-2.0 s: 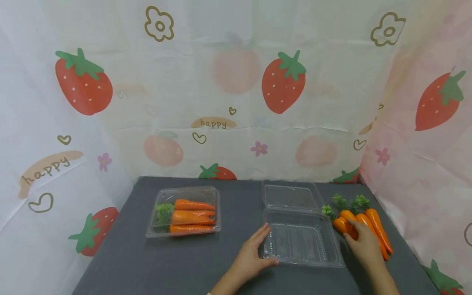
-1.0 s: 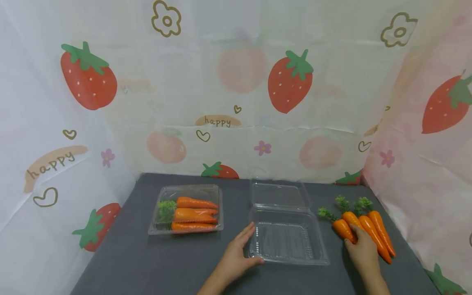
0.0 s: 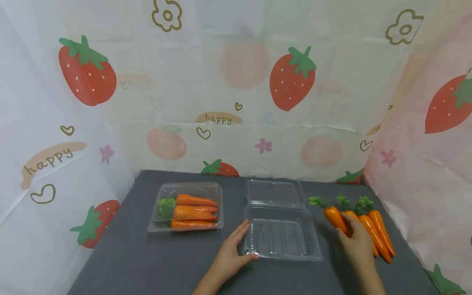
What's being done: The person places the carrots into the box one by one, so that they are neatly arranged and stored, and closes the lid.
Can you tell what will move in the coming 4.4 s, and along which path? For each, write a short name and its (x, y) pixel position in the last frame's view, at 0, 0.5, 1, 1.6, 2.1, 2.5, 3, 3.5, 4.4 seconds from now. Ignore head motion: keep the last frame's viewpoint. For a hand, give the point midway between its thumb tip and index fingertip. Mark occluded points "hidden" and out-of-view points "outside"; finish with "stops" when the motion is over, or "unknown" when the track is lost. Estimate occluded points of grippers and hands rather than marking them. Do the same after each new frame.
orange carrot with green top: (337, 220) (320, 217) (305, 220) (293, 224) (284, 229) (280, 232) (278, 235) (277, 239) (276, 244)
right hand: (329, 215) (313, 213) (299, 216) (289, 220) (281, 225) (277, 228) (274, 230) (273, 232) (270, 236)

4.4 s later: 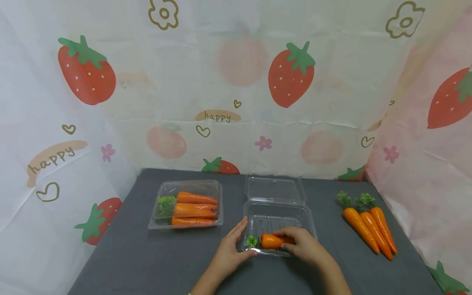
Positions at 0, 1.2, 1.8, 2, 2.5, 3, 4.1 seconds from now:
right hand: (270, 234) (276, 221) (301, 207) (308, 204) (326, 201) (343, 203) (339, 211)

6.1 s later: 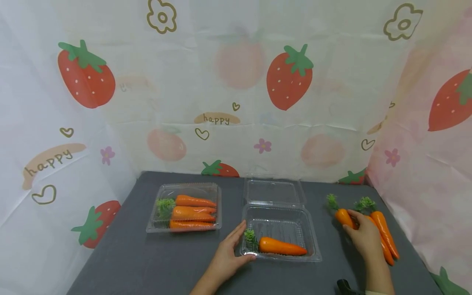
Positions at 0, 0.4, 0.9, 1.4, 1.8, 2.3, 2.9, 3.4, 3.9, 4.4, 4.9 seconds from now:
orange carrot with green top: (347, 220) (343, 214) (330, 209) (305, 209) (295, 212) (285, 218) (278, 226) (275, 232) stops
right hand: (335, 213) (332, 208) (319, 202) (295, 203) (286, 205) (275, 213) (269, 220) (266, 224) stops

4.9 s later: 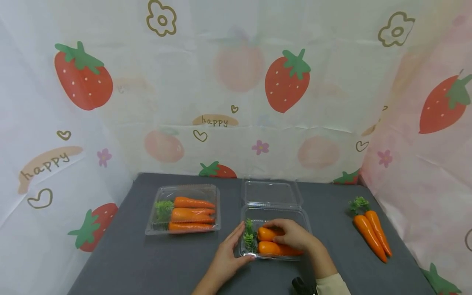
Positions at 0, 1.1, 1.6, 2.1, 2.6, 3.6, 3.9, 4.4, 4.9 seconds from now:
right hand: (262, 227) (280, 213) (299, 203) (322, 200) (338, 206) (352, 215) (351, 216) (347, 218) (347, 220)

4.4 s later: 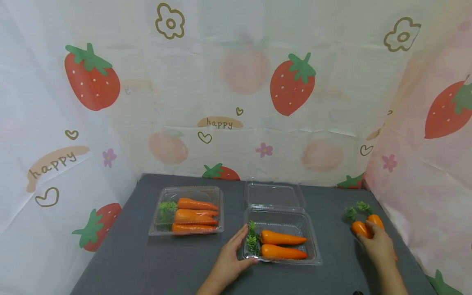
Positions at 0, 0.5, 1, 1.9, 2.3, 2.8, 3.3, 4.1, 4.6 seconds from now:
orange carrot with green top: (362, 231) (360, 232) (358, 232) (348, 222) (338, 220) (323, 218) (307, 215) (282, 213) (277, 217)
right hand: (351, 222) (350, 224) (350, 224) (338, 216) (329, 213) (314, 211) (299, 209) (275, 208) (270, 211)

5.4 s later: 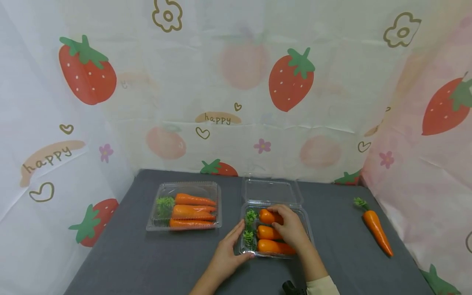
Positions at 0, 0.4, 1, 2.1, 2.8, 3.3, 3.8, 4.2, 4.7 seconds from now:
right hand: (265, 211) (264, 211) (264, 212) (264, 213) (269, 211) (277, 210) (297, 207) (314, 203) (333, 203)

